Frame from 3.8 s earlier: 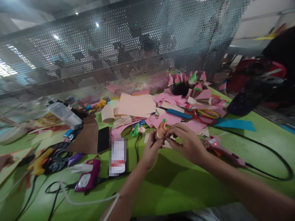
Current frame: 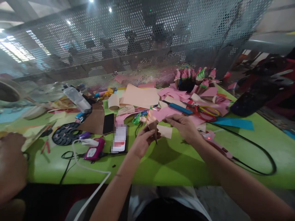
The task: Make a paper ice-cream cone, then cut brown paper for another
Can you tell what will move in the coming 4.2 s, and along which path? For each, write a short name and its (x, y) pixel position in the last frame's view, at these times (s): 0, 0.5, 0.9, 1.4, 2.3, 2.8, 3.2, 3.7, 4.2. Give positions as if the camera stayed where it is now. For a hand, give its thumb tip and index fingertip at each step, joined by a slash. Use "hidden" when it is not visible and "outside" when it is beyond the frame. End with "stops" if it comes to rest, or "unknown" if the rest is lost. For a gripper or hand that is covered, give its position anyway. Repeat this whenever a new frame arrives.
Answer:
paper ice-cream cone with peach swirl: (153, 126) (153, 130) (154, 131) (153, 131) (152, 131) (157, 131) (157, 134) (155, 130) (155, 131)
left hand: (156, 131)/(156, 125) (155, 137)/(157, 130) (156, 139)/(156, 134) (154, 138)/(155, 135) (154, 140)/(155, 134) (160, 139)/(159, 132) (156, 141)/(152, 130) (158, 140)/(160, 126) (159, 141)/(162, 126)
right hand: (165, 120)/(162, 121) (160, 127)/(160, 129) (160, 128)/(158, 127) (161, 128)/(158, 130) (161, 126)/(159, 126) (166, 126)/(163, 127) (167, 123)/(164, 123) (162, 125)/(161, 126) (164, 126)/(163, 128)

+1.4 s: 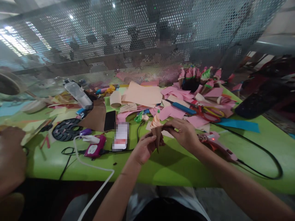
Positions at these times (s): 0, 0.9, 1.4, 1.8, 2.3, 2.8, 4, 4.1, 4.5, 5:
left hand: (158, 137)/(158, 134) (157, 138)/(158, 133) (163, 138)/(162, 130) (158, 140)/(154, 129) (161, 140)/(164, 124) (162, 140)/(165, 125) (161, 141)/(166, 126) (162, 141)/(166, 125) (164, 142)/(166, 125) (169, 144)/(166, 126)
right hand: (165, 127)/(162, 129) (165, 125)/(163, 125) (170, 125)/(166, 126) (171, 122)/(167, 122) (166, 124)/(164, 125) (168, 125)/(166, 127) (169, 125)/(168, 127) stops

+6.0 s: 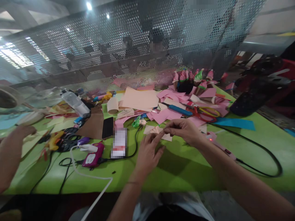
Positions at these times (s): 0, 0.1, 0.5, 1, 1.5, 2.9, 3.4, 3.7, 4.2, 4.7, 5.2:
left hand: (164, 146)/(164, 131) (162, 146)/(164, 131) (160, 145)/(164, 130) (159, 144)/(164, 130) (159, 144)/(165, 130) (141, 135)/(140, 134) (124, 136)/(125, 136) (127, 136)/(129, 135) (152, 144)/(147, 134) (158, 149)/(155, 135) (156, 147)/(156, 134)

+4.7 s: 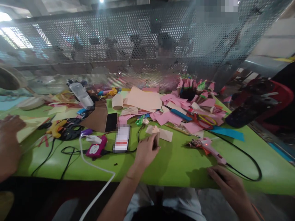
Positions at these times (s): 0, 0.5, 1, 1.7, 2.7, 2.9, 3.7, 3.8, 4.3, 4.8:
pink hot glue gun: (208, 147) (208, 147) (221, 146) (231, 144) (235, 147) stops
crumpled green crepe paper: (140, 121) (140, 121) (140, 121) (140, 121) (140, 121) (140, 121) (140, 123) (146, 125) (154, 133) (156, 134)
left hand: (158, 148)/(157, 134) (157, 145)/(158, 134) (156, 148)/(158, 137) (159, 152)/(159, 141) (167, 169)/(169, 154) (172, 172)/(171, 156) (146, 140)/(144, 126) (145, 137)/(138, 120) (151, 139)/(152, 134) (151, 140)/(155, 140)
right hand: (206, 170)/(208, 176) (214, 153)/(216, 148) (228, 148)/(228, 148) (229, 138)/(230, 139) (181, 121)/(180, 123) (175, 118)/(173, 119) (144, 119)/(143, 120) (147, 122)/(144, 123) (153, 134)/(153, 125) (155, 135)/(159, 139)

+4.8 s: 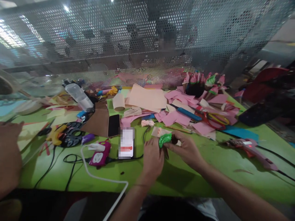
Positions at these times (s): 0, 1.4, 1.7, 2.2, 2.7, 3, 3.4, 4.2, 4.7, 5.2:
crumpled green crepe paper: (165, 139) (167, 141) (169, 143) (168, 142) (167, 143) (167, 141) (150, 120) (148, 126) (148, 126) (151, 127)
small green crepe paper scrap: hidden hidden hidden hidden hidden (177, 139) (179, 130) hidden hidden hidden
left hand: (159, 146)/(163, 144) (163, 145)/(168, 150) (165, 147)/(168, 154) (164, 146)/(167, 154) (165, 147)/(168, 153) (164, 143)/(167, 149) (151, 122)/(150, 122) (161, 112)/(164, 108) (163, 123)/(161, 114) (148, 126)/(157, 112)
right hand: (164, 142)/(169, 145) (166, 145)/(163, 137) (167, 144)/(167, 144) (167, 143)/(166, 141) (171, 141)/(169, 144) (171, 139)/(174, 141) (184, 127)/(179, 129) (166, 130)/(165, 129) (170, 136)/(160, 121) (159, 151)/(154, 126)

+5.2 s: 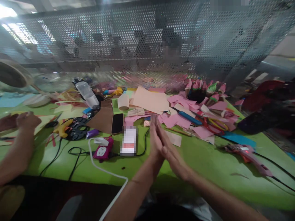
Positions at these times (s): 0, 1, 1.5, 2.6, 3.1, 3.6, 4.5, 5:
crumpled green crepe paper: (153, 127) (158, 129) (149, 124) (141, 131) stops
left hand: (152, 124)/(160, 113) (155, 133)/(154, 129) (149, 123)/(145, 118) (166, 121)/(169, 111) (163, 125)/(159, 115) (161, 135)/(155, 120) (152, 126)/(166, 117) (148, 134)/(150, 119)
right hand: (161, 147)/(157, 125) (180, 131)/(182, 125) (176, 130)/(175, 124) (167, 147)/(161, 118) (158, 151)/(154, 123) (151, 161)/(147, 129) (168, 118)/(161, 104) (147, 142)/(145, 121)

